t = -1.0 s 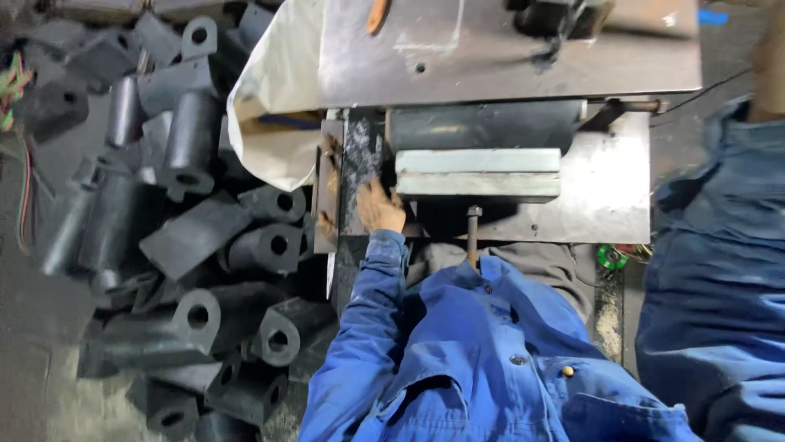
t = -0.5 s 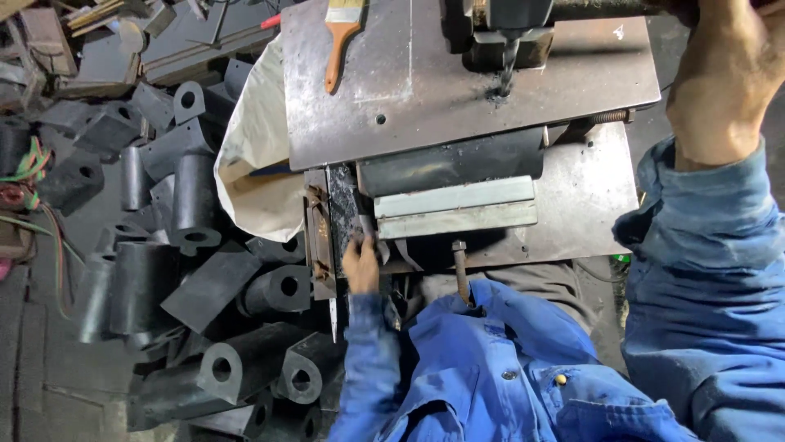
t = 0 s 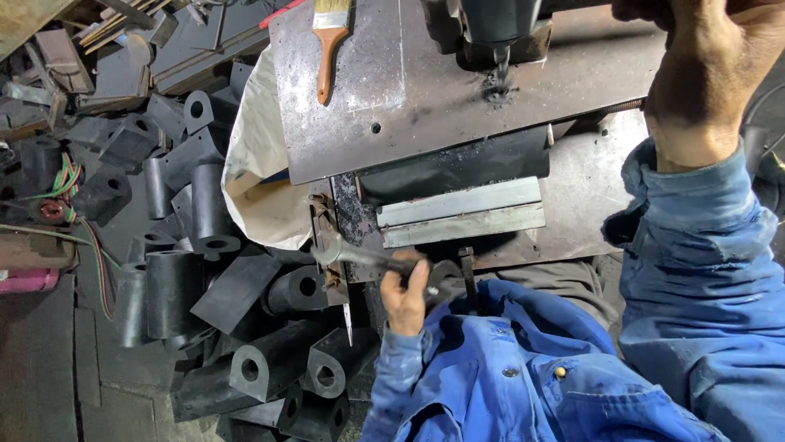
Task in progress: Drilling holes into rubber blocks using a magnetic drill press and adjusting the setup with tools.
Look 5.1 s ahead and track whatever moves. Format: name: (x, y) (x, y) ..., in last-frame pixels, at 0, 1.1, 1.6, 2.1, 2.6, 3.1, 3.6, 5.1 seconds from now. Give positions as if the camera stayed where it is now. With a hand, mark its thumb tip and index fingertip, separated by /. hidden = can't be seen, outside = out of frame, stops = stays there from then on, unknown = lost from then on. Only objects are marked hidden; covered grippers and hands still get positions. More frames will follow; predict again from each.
steel double open-end wrench: (374, 260) (462, 176) (453, 182) (468, 190) (442, 190) (441, 192) (439, 199) (426, 212)
magnetic drill press: (500, 25) (520, 13) (531, 5) (513, 14) (519, 15) (525, 8) (526, 10) (542, 2)
left hand: (421, 267)/(422, 265) (468, 199)/(484, 190) (447, 201)/(471, 202) (453, 197)/(479, 193) (430, 193)/(463, 190) (436, 197)/(453, 199) (421, 188)/(451, 173) (404, 197)/(430, 193)
right hand: (729, 1)/(706, 4) outside outside outside outside outside outside outside

